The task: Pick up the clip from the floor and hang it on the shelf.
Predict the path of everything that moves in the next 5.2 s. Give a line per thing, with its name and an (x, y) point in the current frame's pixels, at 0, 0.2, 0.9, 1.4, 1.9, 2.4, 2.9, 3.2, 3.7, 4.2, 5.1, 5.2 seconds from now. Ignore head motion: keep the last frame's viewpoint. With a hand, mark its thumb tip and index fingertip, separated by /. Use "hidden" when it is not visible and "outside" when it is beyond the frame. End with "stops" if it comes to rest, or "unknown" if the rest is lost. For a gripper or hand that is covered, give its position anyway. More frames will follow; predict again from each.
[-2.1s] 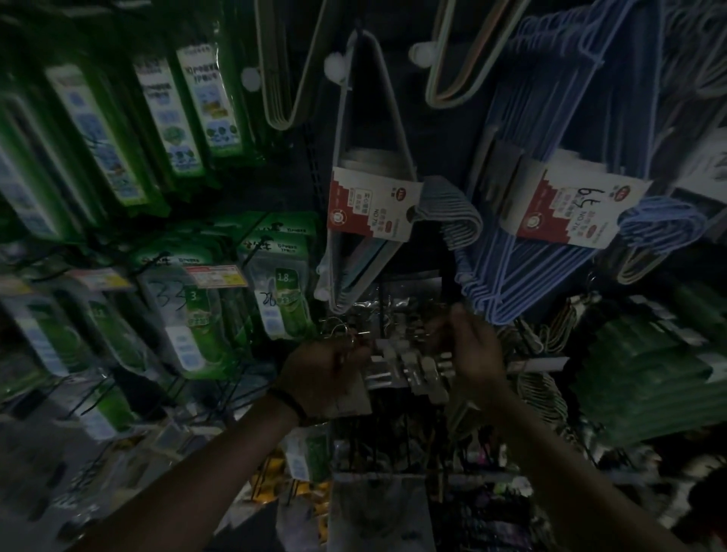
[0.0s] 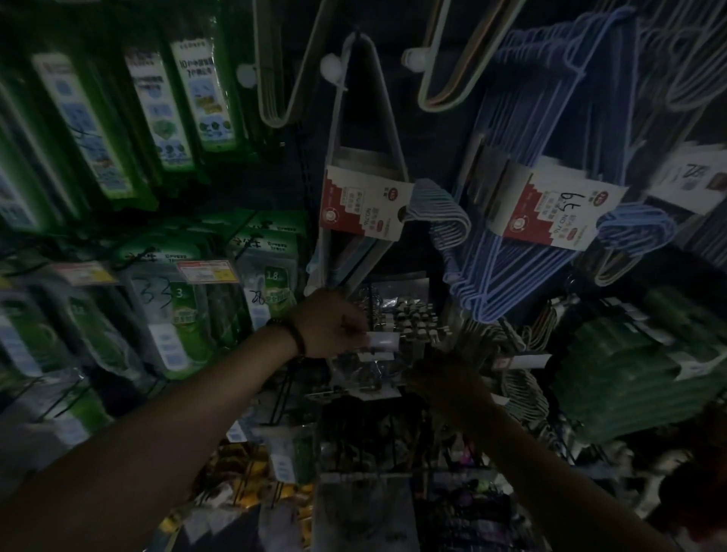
bundle of metal clip hangers: hidden hidden hidden hidden hidden outside outside outside outside outside (230, 516) (283, 496)
left hand: (368, 334)/(366, 334) (368, 335)/(367, 331) (367, 351)/(362, 352) (352, 445)/(351, 441) outside outside outside outside outside outside (250, 483)/(249, 455) (287, 481)/(289, 450)

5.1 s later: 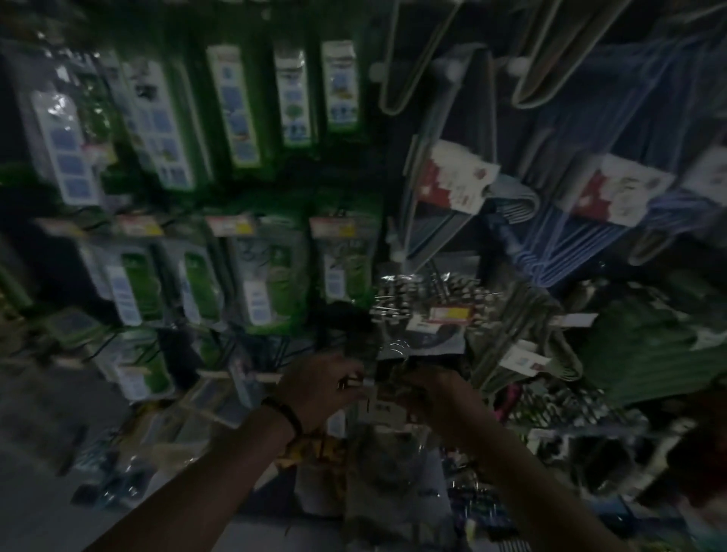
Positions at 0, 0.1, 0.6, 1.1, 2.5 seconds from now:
bundle of metal clip hangers: (384, 398) (418, 389) (466, 348) (459, 329) (454, 301)
left hand: (373, 391)/(362, 376) (399, 393)/(393, 374) (428, 320)/(442, 303) (447, 288)/(445, 289) (452, 312)/(449, 306)
right hand: (397, 401)/(394, 385) (425, 393)/(419, 378) (469, 358)/(465, 352) (475, 336)/(470, 332) (462, 318)/(463, 299)

